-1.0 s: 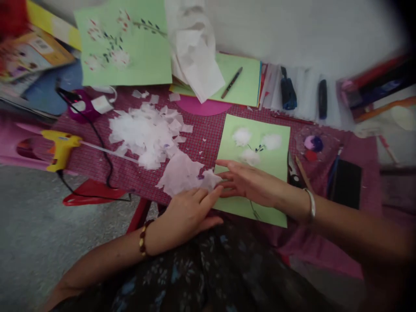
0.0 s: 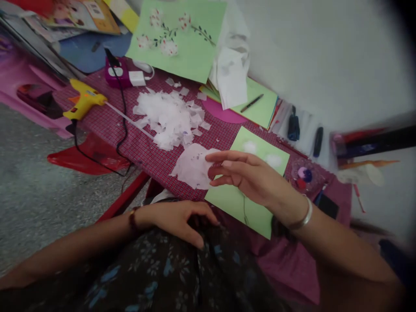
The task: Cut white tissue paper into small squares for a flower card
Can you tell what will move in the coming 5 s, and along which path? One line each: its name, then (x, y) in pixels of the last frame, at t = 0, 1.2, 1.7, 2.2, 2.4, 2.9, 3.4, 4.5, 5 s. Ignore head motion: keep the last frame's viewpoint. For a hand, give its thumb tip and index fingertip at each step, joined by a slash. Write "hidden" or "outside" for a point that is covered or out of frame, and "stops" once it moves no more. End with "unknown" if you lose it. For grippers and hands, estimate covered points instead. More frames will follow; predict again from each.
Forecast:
black-handled scissors: hidden (285, 207) (290, 211) (232, 157) (204, 138) (199, 133) (210, 141) (238, 150) (243, 143)
white tissue paper sheet: (193, 166) hidden (181, 147) (157, 107) (147, 111) (152, 115) (159, 111) (156, 119) (186, 166)
right hand: (220, 163)/(210, 160) (293, 222)/(291, 209) (290, 229)/(294, 209) (229, 164)/(210, 146) (208, 145)/(190, 134) (200, 137)/(186, 133) (211, 144)/(197, 139) (250, 146)/(228, 154) (261, 141)/(234, 150)

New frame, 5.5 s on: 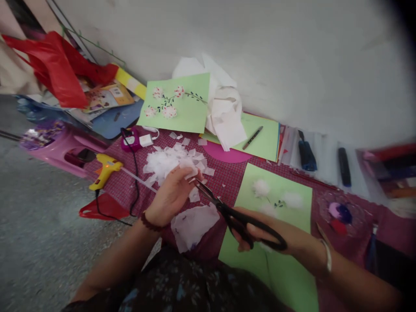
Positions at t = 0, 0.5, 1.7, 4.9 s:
black-handled scissors: (234, 218) (225, 205) (245, 208) hidden
small white tissue scrap: (189, 171) (181, 182) (208, 181) hidden
left hand: (194, 170)/(191, 172) (190, 182)/(184, 191) (209, 181)/(199, 185) (125, 148)/(123, 146)
right hand: (248, 230)/(229, 227) (228, 221)/(210, 201) (247, 219)/(234, 210) unknown

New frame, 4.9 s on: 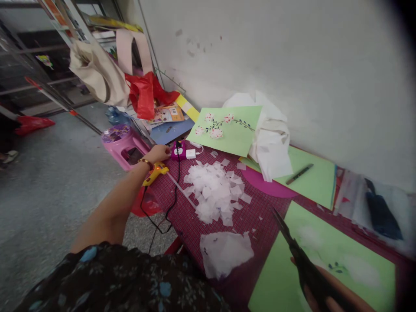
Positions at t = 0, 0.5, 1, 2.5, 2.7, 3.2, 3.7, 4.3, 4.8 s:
black-handled scissors: hidden (319, 279) (325, 279) (320, 291) (314, 282) (309, 293) (266, 298) outside hidden
white tissue paper sheet: (225, 252) (225, 252) (225, 252) (225, 252) (225, 252) (228, 253) (228, 217) (219, 256) (213, 226)
small white tissue scrap: hidden (181, 134) hidden (215, 152) stops
left hand: (173, 156)/(172, 154) (180, 140)/(180, 141) (214, 153)/(213, 156) (239, 246)/(237, 242) (242, 239)/(235, 240) (240, 238)/(235, 240) (213, 205)/(220, 206) (211, 250)/(216, 247) (207, 219)/(212, 219)

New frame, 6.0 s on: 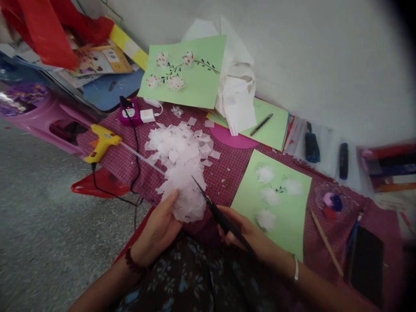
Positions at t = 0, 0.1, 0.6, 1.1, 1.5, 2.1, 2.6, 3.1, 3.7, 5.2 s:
black-handled scissors: (221, 218) (220, 217) (222, 224) (225, 226) (228, 225) (230, 225) (227, 225) (229, 224) (251, 212) (219, 179)
white tissue paper sheet: (185, 192) (185, 193) (183, 197) (185, 203) (187, 203) (190, 204) (193, 211) (194, 213) (186, 213) (186, 213)
small white tissue strip: hidden hidden hidden hidden hidden hidden hidden hidden (203, 193) (181, 151)
left hand: (181, 189)/(186, 181) (175, 186)/(183, 179) (183, 196)/(183, 194) (188, 201)/(190, 197) (190, 203)/(192, 199) (194, 204)/(196, 204) (201, 211)/(203, 210) (202, 213)/(204, 215) (199, 190)/(192, 204) (190, 153)/(177, 156)
right hand: (222, 236)/(209, 210) (221, 237)/(209, 210) (223, 250)/(211, 211) (226, 251)/(213, 214) (231, 250)/(217, 214) (234, 257)/(218, 214) (229, 253)/(215, 213) (228, 246)/(214, 213) (271, 232)/(243, 221) (223, 191)/(207, 179)

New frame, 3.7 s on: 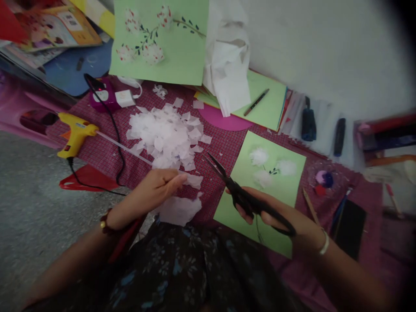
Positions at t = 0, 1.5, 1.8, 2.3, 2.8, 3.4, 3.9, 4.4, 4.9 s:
black-handled scissors: (242, 198) (207, 166) (200, 159) (216, 170) (238, 184) (220, 178) (220, 176) (227, 191) (226, 192)
white tissue paper sheet: (179, 211) (179, 211) (179, 211) (179, 211) (179, 211) (155, 184) (167, 203) (138, 166) (149, 152)
small white tissue strip: (192, 181) (162, 138) (155, 135) hidden hidden hidden hidden hidden hidden
left hand: (188, 179)/(182, 193) (172, 139)/(158, 144) (165, 134)/(152, 140) (167, 178)/(170, 179) (187, 197)/(189, 196) (164, 172)/(166, 164) (162, 196)/(170, 175) (141, 155)/(138, 153) (169, 162)/(151, 139)
right hand: (262, 219)/(234, 207) (210, 180)/(195, 167) (197, 166)/(194, 164) (223, 178)/(216, 181) (252, 200)/(233, 193) (226, 187)/(215, 184) (229, 190)/(216, 187) (238, 205)/(214, 186) (249, 210)/(215, 195)

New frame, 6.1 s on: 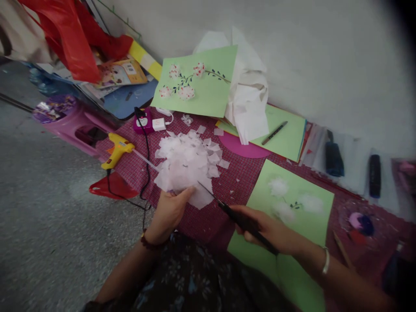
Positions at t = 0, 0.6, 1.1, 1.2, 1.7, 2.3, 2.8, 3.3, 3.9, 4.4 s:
black-handled scissors: (238, 218) (236, 216) (235, 217) (235, 217) (235, 218) (235, 219) (232, 220) (230, 219) (248, 223) (247, 233)
white tissue paper sheet: (185, 178) (196, 188) (197, 190) (198, 190) (205, 193) (206, 194) (205, 208) (204, 209) (194, 219) (189, 190)
left hand: (198, 185)/(183, 165) (208, 195)/(199, 178) unknown
right hand: (238, 237)/(223, 213) (241, 234)/(222, 214) (234, 234)/(222, 214) (235, 236)/(223, 214) (237, 241)/(222, 216) (235, 239)/(221, 217) (239, 239)/(221, 220) (238, 236)/(223, 226) (257, 241)/(241, 233) (264, 263)/(233, 221)

